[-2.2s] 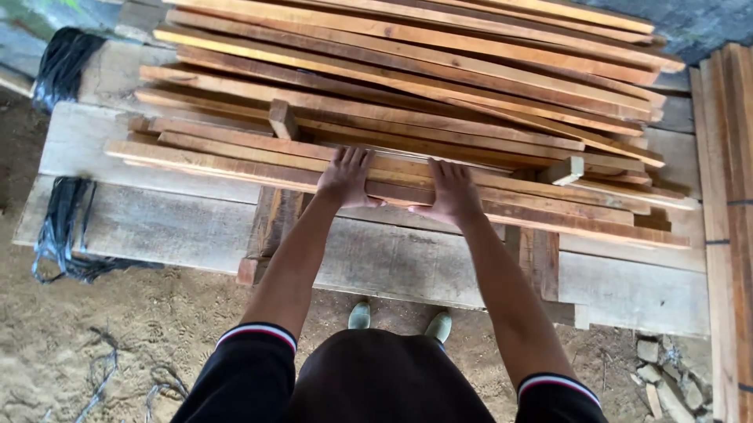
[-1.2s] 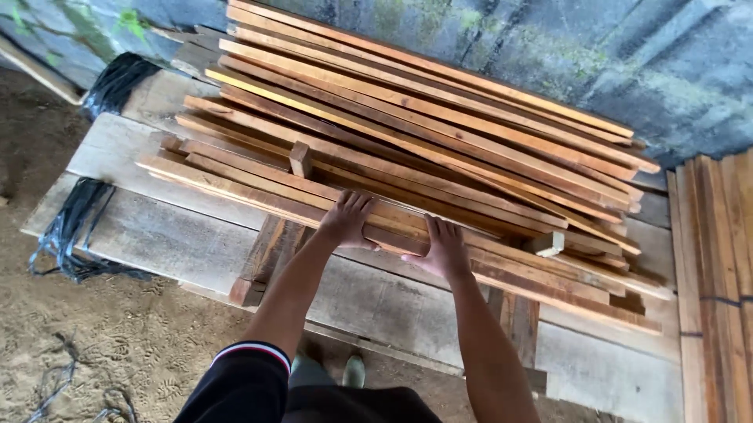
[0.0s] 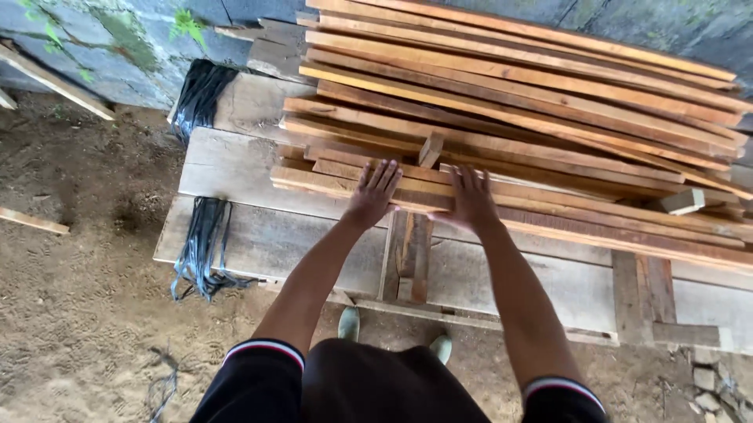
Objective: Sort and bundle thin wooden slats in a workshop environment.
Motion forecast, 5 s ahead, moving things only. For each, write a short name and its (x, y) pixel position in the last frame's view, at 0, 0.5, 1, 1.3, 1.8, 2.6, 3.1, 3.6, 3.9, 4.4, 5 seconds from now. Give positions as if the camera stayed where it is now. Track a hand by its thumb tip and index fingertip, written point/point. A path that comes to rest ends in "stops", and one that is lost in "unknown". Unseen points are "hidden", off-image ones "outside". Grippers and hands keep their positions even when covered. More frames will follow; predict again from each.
long pale reddish wooden slat: (524, 222) (524, 222) (524, 222) (524, 222) (524, 222) (524, 222) (524, 222) (520, 219) (519, 219) (490, 213) (488, 216)
left hand: (394, 208)/(401, 170) (380, 210)/(386, 155) (381, 205)/(384, 154) (380, 205)/(381, 158) (380, 209)/(381, 156) (368, 206)/(374, 161) (310, 189)/(278, 183) (315, 189)/(307, 184) (314, 185)/(309, 183) (277, 178)/(270, 174) (292, 189)/(273, 174)
right hand: (431, 219)/(448, 167) (434, 217)/(447, 166) (436, 214)/(447, 163) (432, 214)/(445, 166) (432, 214)/(444, 166) (433, 221)/(446, 170) (441, 216)/(446, 195) (428, 214)/(437, 198) (422, 212)/(434, 197) (393, 208)/(401, 191) (404, 211)/(404, 194)

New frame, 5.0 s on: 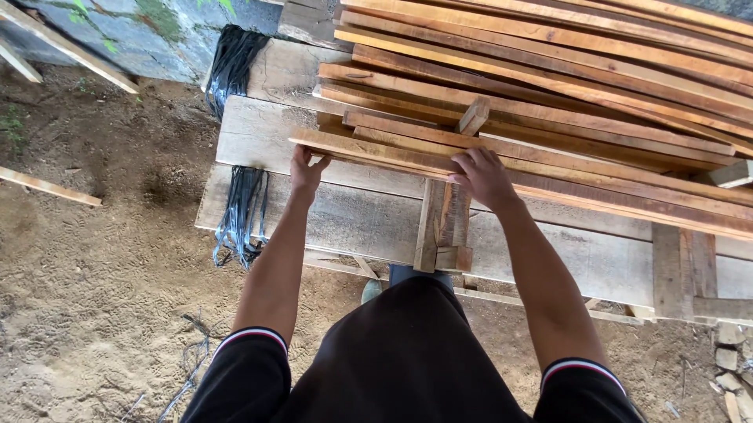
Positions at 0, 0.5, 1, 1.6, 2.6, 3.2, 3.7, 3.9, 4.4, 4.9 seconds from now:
long pale reddish wooden slat: (535, 183) (549, 186) (552, 187) (553, 185) (559, 182) (568, 184) stops
left hand: (332, 156)/(312, 140) (331, 154)/(311, 134) (330, 152)/(311, 133) (330, 153)/(310, 134) (316, 133)/(319, 127) (315, 136)/(319, 131) (305, 116)/(313, 126) (325, 124)/(319, 132) (323, 130)/(311, 134) (325, 112)/(323, 126)
right hand: (451, 177)/(453, 159) (470, 180)/(470, 162) (475, 180)/(474, 163) (470, 178)/(471, 160) (465, 176)/(466, 159) (464, 178)/(466, 160) (468, 171)/(469, 159) (471, 162)/(472, 151) (467, 160)/(469, 143) (464, 156)/(471, 135)

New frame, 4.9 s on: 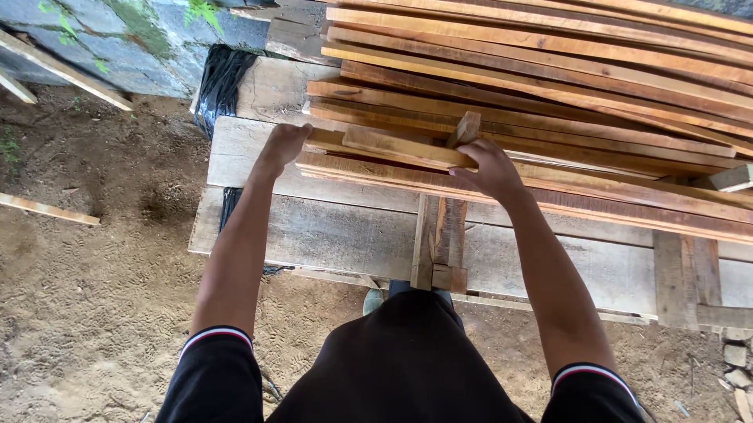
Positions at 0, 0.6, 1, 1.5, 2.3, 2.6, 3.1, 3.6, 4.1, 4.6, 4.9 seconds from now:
yellowish wooden slat: (559, 180) (565, 179) (580, 184) (581, 185) (580, 185) (578, 185) (576, 189) (560, 179) (558, 179) (555, 178) (530, 174)
left hand: (310, 132)/(309, 145) (308, 149)/(306, 156) (334, 147)/(320, 144) (330, 151)/(303, 141) (317, 156)/(301, 148) (318, 158)/(306, 149) (305, 156)/(303, 157) (305, 156)/(314, 154) (300, 145)/(308, 149) stops
right hand: (450, 174)/(458, 152) (458, 174)/(464, 152) (481, 183)/(486, 161) (479, 183)/(486, 162) (478, 183)/(483, 160) (478, 183)/(483, 161) (470, 184)/(475, 163) (444, 181)/(452, 159) (444, 180)/(450, 158) (440, 180)/(446, 158) (405, 171)/(409, 153)

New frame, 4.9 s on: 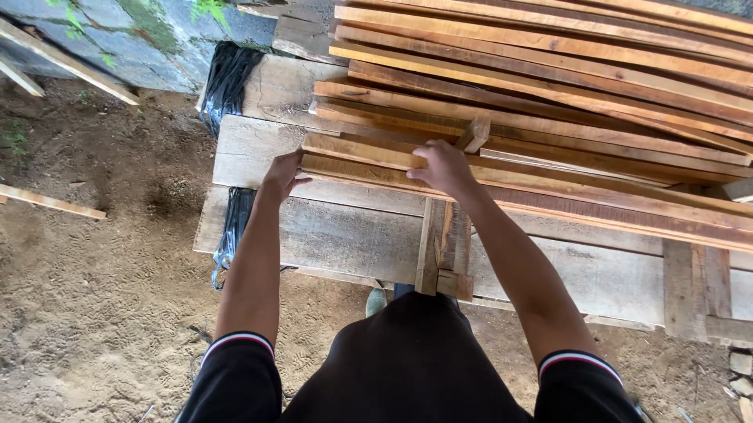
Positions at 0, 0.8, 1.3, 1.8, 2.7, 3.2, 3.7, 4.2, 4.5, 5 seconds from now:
left hand: (302, 148)/(310, 150) (304, 142)/(306, 151) (318, 134)/(320, 143) (318, 142)/(319, 139) (316, 139)/(309, 141) (326, 143)/(319, 138) (319, 141)/(309, 140) (308, 132)/(319, 129) (301, 134)/(312, 133) (308, 135)/(314, 130)
right hand: (409, 175)/(414, 156) (421, 174)/(424, 164) (424, 166)/(424, 145) (420, 155)/(422, 142) (417, 157)/(420, 137) (419, 158)/(423, 138) (405, 155)/(409, 138) (402, 157)/(407, 141) (409, 161)/(415, 141) (414, 166)/(420, 147)

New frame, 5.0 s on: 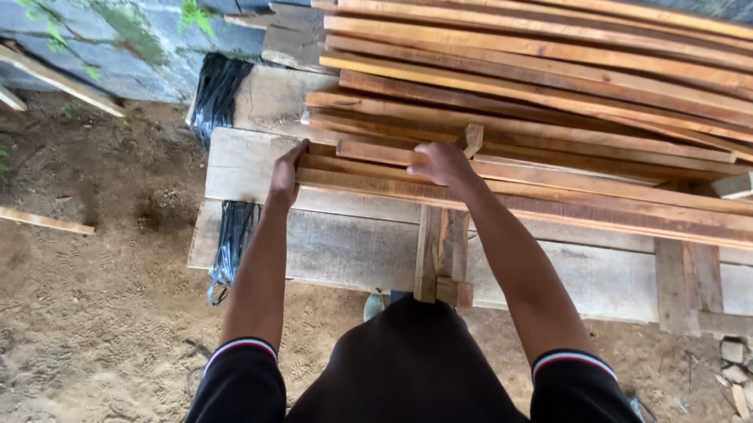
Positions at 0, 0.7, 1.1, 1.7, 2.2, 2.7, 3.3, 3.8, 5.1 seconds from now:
orange-brown wooden slat: (564, 182) (560, 181) (543, 178) (542, 178) (542, 175) (553, 181) stops
left hand: (303, 144)/(309, 138) (298, 143)/(307, 136) (295, 140)/(308, 134) (303, 142)/(309, 135) (304, 139)/(311, 135) (350, 142)/(342, 115) (388, 174)/(389, 141) (422, 212)/(433, 155) (494, 189)/(503, 169)
right hand: (410, 173)/(416, 154) (400, 167)/(407, 149) (381, 162)/(385, 148) (407, 159)/(415, 167) (397, 150)/(398, 156) (428, 194)/(436, 158) (491, 210)/(518, 176) (496, 207)/(523, 175) (499, 216)/(523, 177)

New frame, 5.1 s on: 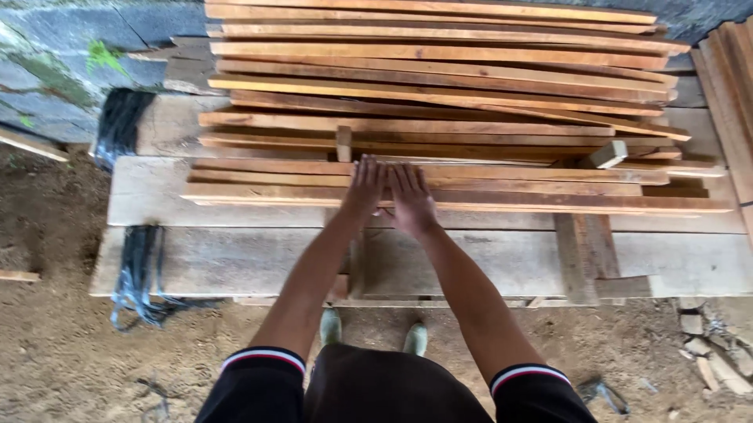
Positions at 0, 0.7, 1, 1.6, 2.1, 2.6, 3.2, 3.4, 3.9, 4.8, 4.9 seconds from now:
left hand: (383, 184)/(385, 164) (368, 205)/(377, 152) (370, 205)/(378, 152) (367, 207)/(379, 155) (370, 211)/(380, 158) (371, 213)/(380, 162) (367, 213)/(385, 164) (368, 213)/(391, 167) (370, 212)/(399, 177) (379, 181)/(399, 166) (378, 178)/(399, 165)
right hand: (382, 210)/(388, 168) (525, 207)/(524, 161) (524, 204)/(522, 161) (524, 210)/(521, 166) (528, 206)/(524, 168) (525, 214)/(523, 173) (520, 211)/(522, 179) (522, 208)/(521, 178) stops

